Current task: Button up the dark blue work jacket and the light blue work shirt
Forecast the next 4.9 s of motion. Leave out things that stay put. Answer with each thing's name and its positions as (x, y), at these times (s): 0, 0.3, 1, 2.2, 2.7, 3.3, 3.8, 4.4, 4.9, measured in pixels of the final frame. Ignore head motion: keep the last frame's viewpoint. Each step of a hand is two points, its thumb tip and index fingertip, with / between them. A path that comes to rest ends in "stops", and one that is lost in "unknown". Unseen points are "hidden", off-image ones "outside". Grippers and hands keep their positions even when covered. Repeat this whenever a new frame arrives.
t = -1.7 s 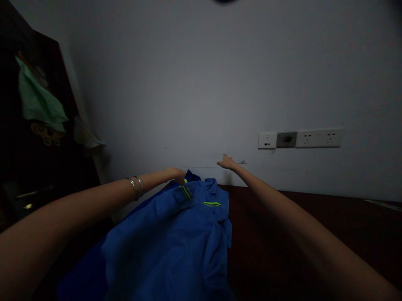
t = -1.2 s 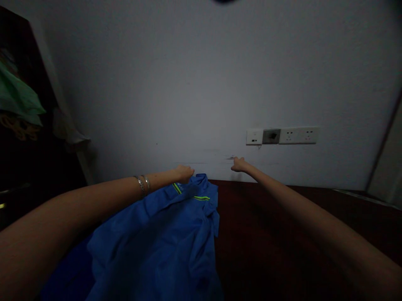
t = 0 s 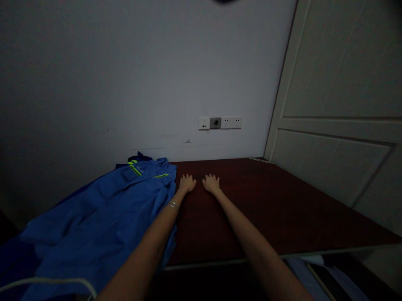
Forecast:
light blue work shirt: (113, 219) (113, 219) (113, 219) (113, 219) (113, 219) (141, 197) (141, 198) (136, 190) (135, 179)
left hand: (195, 180)/(191, 176) (195, 180)/(191, 176) (195, 180)/(191, 176) (166, 157)/(167, 156) (151, 162)/(151, 161) (160, 166)/(159, 165) (156, 164)/(156, 163) (147, 154)/(147, 155) (142, 141)/(139, 141)
right hand: (203, 180)/(206, 177) (203, 179)/(206, 177) (204, 179)/(206, 177) (185, 164)/(187, 162) (168, 160)/(170, 161) (167, 166)/(166, 162) (168, 164)/(167, 160) (170, 156)/(169, 146) (176, 146)/(171, 134)

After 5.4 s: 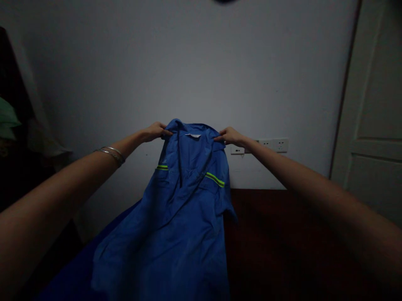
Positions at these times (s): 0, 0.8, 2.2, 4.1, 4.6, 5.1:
light blue work shirt: (182, 217) (206, 163) (222, 154) hidden (216, 164) (214, 157)
left hand: (173, 135)/(171, 135) (182, 70)/(184, 65) (197, 74)/(186, 73) unknown
right hand: (214, 140)/(215, 141) (234, 68)/(236, 68) (248, 74)/(264, 72) unknown

